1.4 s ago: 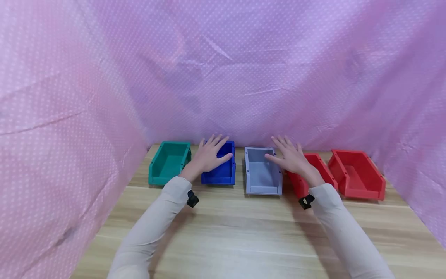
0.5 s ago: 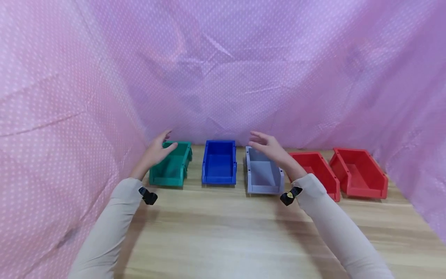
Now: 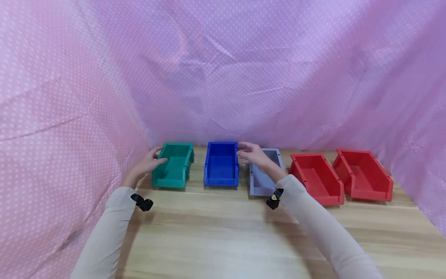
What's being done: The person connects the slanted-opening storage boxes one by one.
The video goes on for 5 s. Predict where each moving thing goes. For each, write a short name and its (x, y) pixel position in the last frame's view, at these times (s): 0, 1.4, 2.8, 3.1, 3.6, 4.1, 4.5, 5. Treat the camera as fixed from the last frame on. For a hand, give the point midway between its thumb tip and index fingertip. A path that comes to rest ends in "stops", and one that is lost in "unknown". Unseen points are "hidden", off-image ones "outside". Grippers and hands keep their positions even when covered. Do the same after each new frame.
green storage box: (174, 165) (177, 167) (180, 169) (180, 171) (182, 169) stops
left hand: (162, 152) (161, 157) (165, 157) (166, 157) (169, 157) stops
right hand: (237, 147) (233, 157) (243, 149) (238, 150) stops

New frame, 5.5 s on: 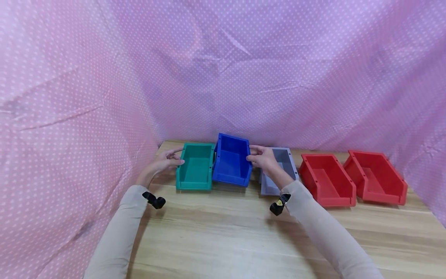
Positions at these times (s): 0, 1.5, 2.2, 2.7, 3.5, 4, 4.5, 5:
right hand: (247, 152) (249, 151) (253, 153) (252, 154) (249, 150) (239, 136) (216, 151) (217, 154)

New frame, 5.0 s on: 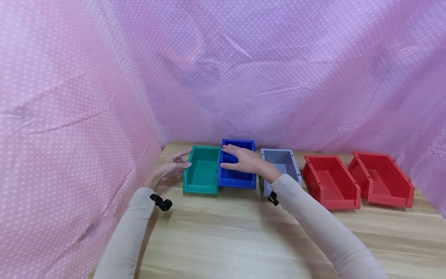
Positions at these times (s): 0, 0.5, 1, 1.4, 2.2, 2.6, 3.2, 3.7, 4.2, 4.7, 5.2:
blue storage box: (238, 164) (237, 165) (237, 167) (236, 170) (237, 172) stops
right hand: (220, 157) (219, 159) (219, 161) (218, 164) (218, 168) (218, 170) (218, 170) (218, 168) (234, 151) (288, 154) (300, 161)

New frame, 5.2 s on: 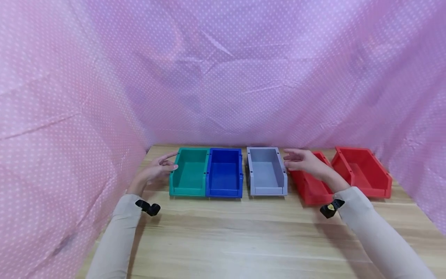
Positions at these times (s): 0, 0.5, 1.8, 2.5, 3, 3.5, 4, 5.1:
gray storage box: (267, 171) (267, 171) (271, 172) (269, 163) (267, 163) (265, 165) stops

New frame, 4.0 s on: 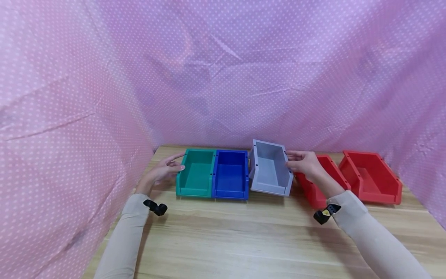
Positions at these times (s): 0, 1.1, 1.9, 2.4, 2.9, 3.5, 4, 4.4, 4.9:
right hand: (285, 158) (285, 161) (284, 157) (282, 156) (282, 155) (256, 156) (250, 164) (249, 166) (247, 170)

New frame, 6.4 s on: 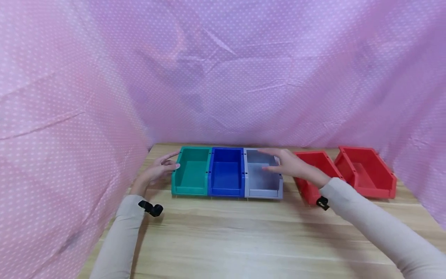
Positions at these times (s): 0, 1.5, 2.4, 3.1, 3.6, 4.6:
red storage box: (318, 177) (318, 177) (320, 178) (315, 165) (307, 160) (308, 165)
right hand: (260, 161) (334, 168) (332, 166) (328, 155) (321, 149) (321, 155)

